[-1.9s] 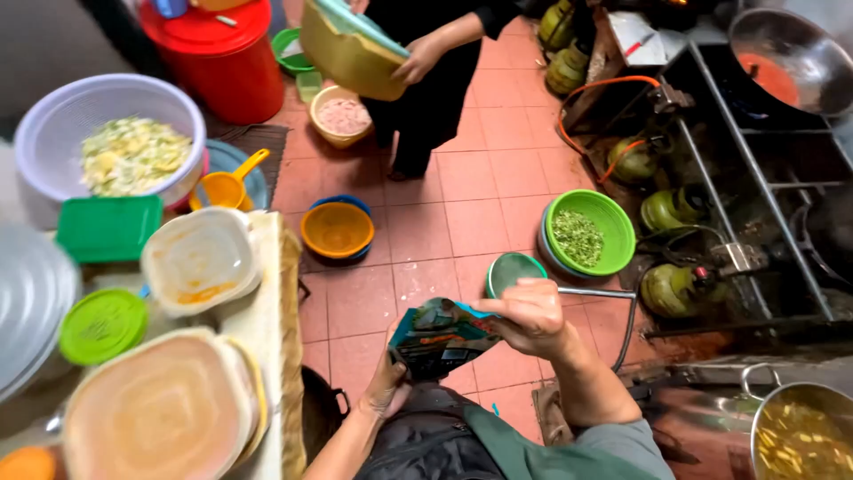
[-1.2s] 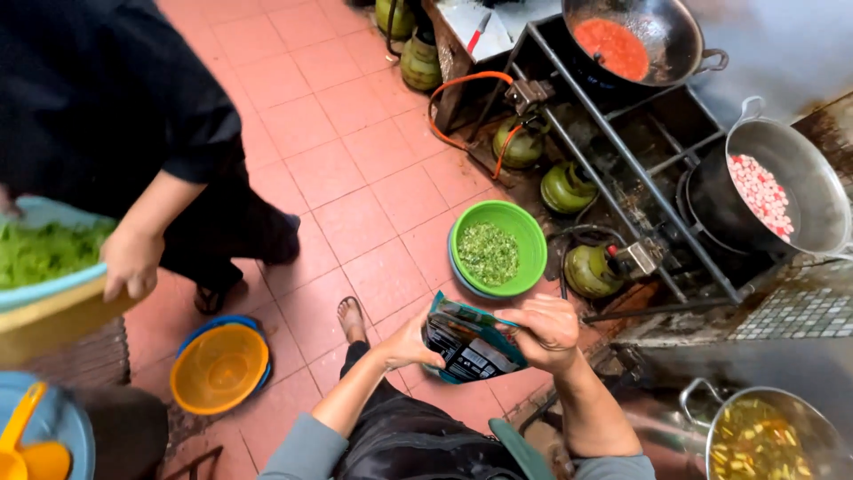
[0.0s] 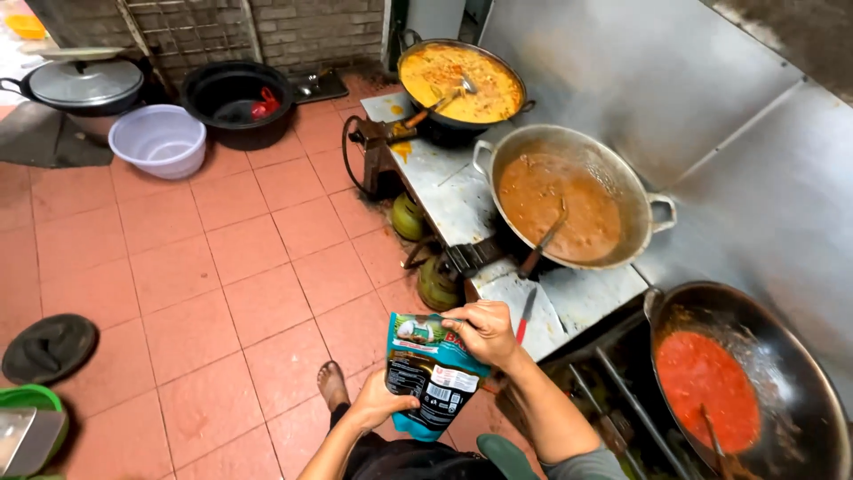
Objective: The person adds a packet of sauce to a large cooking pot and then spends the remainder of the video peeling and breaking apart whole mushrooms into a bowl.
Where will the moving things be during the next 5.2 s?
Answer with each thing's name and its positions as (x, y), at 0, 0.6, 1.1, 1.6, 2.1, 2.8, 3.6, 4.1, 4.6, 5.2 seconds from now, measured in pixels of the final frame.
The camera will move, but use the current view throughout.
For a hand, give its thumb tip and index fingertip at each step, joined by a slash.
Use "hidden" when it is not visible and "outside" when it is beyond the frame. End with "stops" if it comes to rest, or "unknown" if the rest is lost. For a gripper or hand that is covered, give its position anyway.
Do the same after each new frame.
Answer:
teal sauce pouch: (432, 377) (403, 175) (432, 86) (440, 63) (448, 72) (456, 75) (461, 88) (462, 77) (466, 72) (474, 58)
left hand: (420, 405)/(419, 376) (381, 188)/(397, 189) (415, 92)/(428, 97) (426, 59)/(433, 66) (435, 64)/(443, 70) (455, 67)/(460, 75) (448, 88)/(451, 101) (450, 71)/(457, 85) (460, 74)/(464, 86) (470, 43)/(478, 57)
right hand: (447, 323)/(447, 318) (425, 121)/(427, 122) (456, 43)/(457, 47) (487, 36)/(499, 43) (454, 74)/(461, 75) (453, 74)/(462, 74) (463, 80)/(468, 82) (472, 72)/(474, 73) (462, 61)/(471, 60) (485, 56)/(489, 57)

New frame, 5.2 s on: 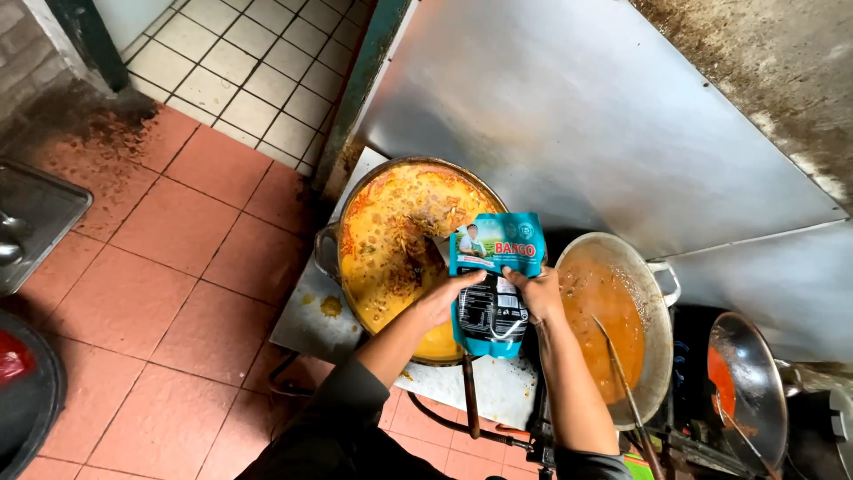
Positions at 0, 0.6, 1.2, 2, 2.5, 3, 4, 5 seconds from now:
teal sauce pouch: (494, 284) (481, 290) (482, 311) (479, 309) (479, 315) (493, 319) (476, 310) (451, 390)
left hand: (481, 271)/(494, 275) (465, 300)/(469, 300) (470, 296)/(479, 296) (464, 322)/(469, 319) (462, 288)/(471, 288) (484, 301)/(491, 302) (473, 281)/(481, 291) (445, 392)/(453, 398)
right hand: (506, 271)/(506, 265) (483, 297)/(489, 280) (490, 311)/(494, 301) (489, 305)/(492, 298) (489, 316)/(490, 310) (530, 279)/(547, 239) (476, 281)/(485, 281) (447, 334)/(460, 333)

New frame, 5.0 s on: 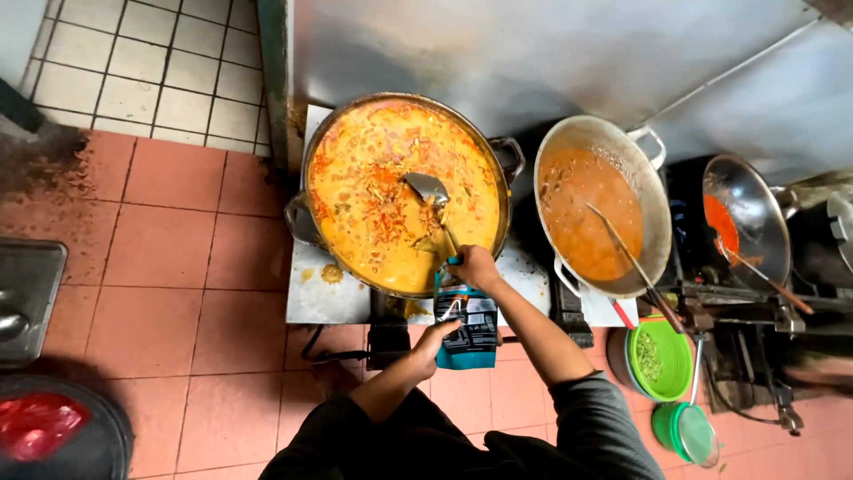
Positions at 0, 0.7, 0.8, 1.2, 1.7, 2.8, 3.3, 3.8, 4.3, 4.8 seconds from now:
teal sauce pouch: (465, 317) (476, 368) (499, 381) (645, 438) outside outside outside outside outside outside
left hand: (459, 321)/(468, 324) (464, 381)/(466, 369) (478, 385)/(481, 370) (573, 420)/(594, 401) (662, 388)/(663, 388) (757, 434)/(755, 438) outside outside outside outside
right hand: (446, 269)/(458, 263) (485, 333)/(490, 323) (528, 359)/(522, 342) (681, 463)/(684, 444) outside outside outside outside outside outside

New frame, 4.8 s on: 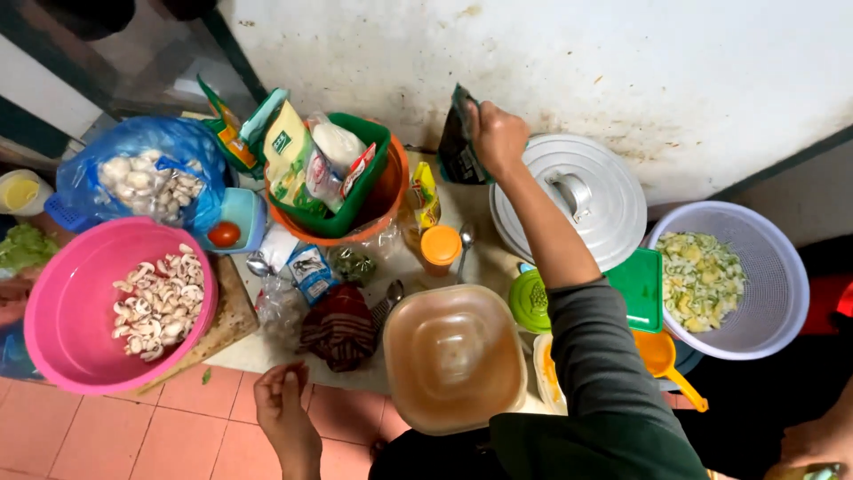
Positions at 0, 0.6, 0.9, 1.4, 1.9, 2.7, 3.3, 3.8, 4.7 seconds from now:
teal sauce pouch: (462, 141) (469, 174) (490, 201) hidden hidden hidden hidden hidden hidden
left hand: (289, 375)/(286, 368) (319, 321)/(323, 316) (377, 378)/(391, 359) outside outside outside outside outside outside
right hand: (469, 103)/(483, 121) (484, 167)/(501, 158) (543, 332)/(550, 323) outside outside outside outside outside outside

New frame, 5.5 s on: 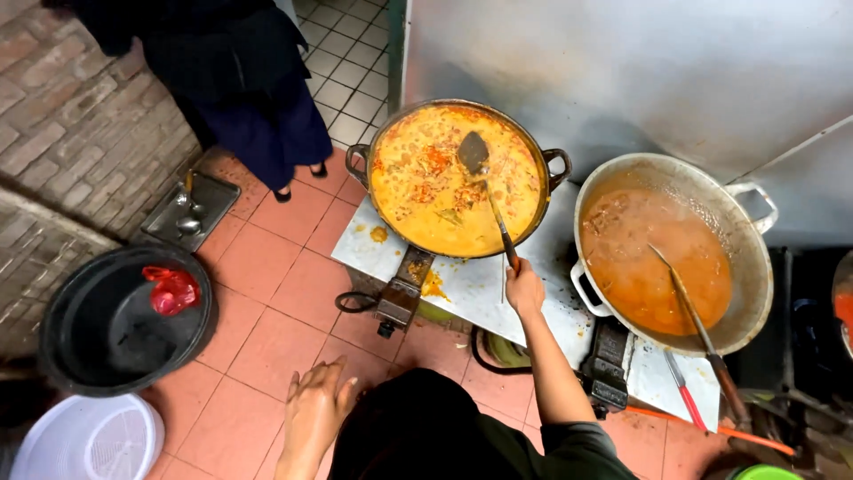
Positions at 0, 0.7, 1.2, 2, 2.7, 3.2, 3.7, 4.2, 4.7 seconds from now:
metal spatula with orange-brown wooden handle: (494, 208) (489, 244) (489, 219) (508, 237) (489, 225) (526, 177) (520, 236) (465, 246) (490, 223)
left hand: (351, 380)/(339, 357) (376, 321)/(370, 301) (377, 308)/(375, 286) (378, 300)/(379, 281) (386, 297)/(388, 276) (386, 296)/(388, 274) (374, 299)/(374, 279) (373, 302)/(373, 281) (369, 306)/(369, 285)
right hand: (510, 267)/(517, 259) (493, 260)/(490, 266) (504, 264)/(513, 251) (514, 266)/(524, 253) (502, 267)/(509, 256) (564, 234)/(567, 211) (552, 269)/(556, 269) (471, 265)/(470, 266) (498, 256)/(504, 249)

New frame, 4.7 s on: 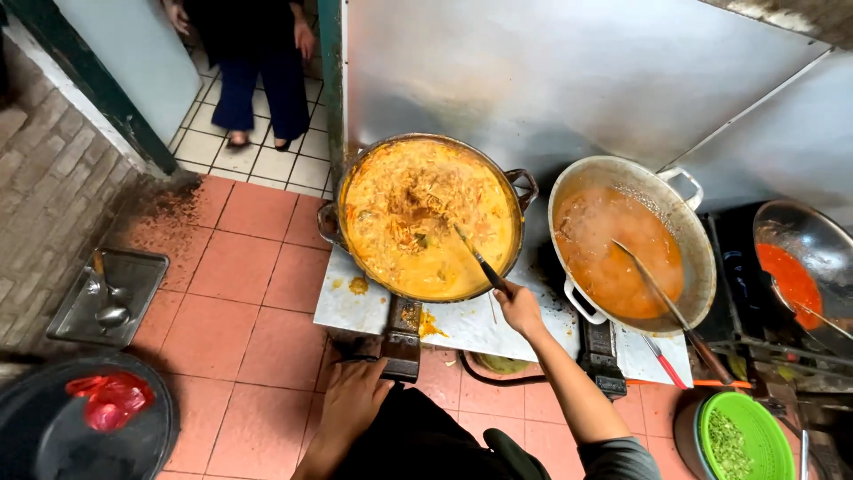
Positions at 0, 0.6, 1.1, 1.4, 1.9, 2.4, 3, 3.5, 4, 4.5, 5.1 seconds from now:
metal spatula with orange-brown wooden handle: (478, 259) (461, 249) (459, 268) stops
long spatula with dark handle: (668, 305) (668, 305) (668, 305) (649, 297) (725, 277) (708, 227) (645, 201) (750, 226) (694, 247) (653, 235) (746, 269)
left hand: (389, 383)/(381, 359) (392, 384)/(388, 361) (479, 375)/(480, 359) (581, 394)/(577, 382) (552, 429)/(547, 412) (598, 402)/(592, 388) (644, 404)/(634, 397) (662, 404)/(652, 390) (649, 395)/(640, 382) (661, 402)/(653, 388) (611, 430)/(601, 423)
right hand: (495, 290)/(497, 280) (505, 315)/(498, 284) (673, 346)/(689, 326) (687, 361)/(701, 337) (789, 333)/(787, 313) (758, 262)/(753, 245) (707, 215)/(688, 201) (810, 238)/(806, 242) (740, 256)/(730, 246) (706, 261)/(692, 241) (801, 274)/(806, 279)

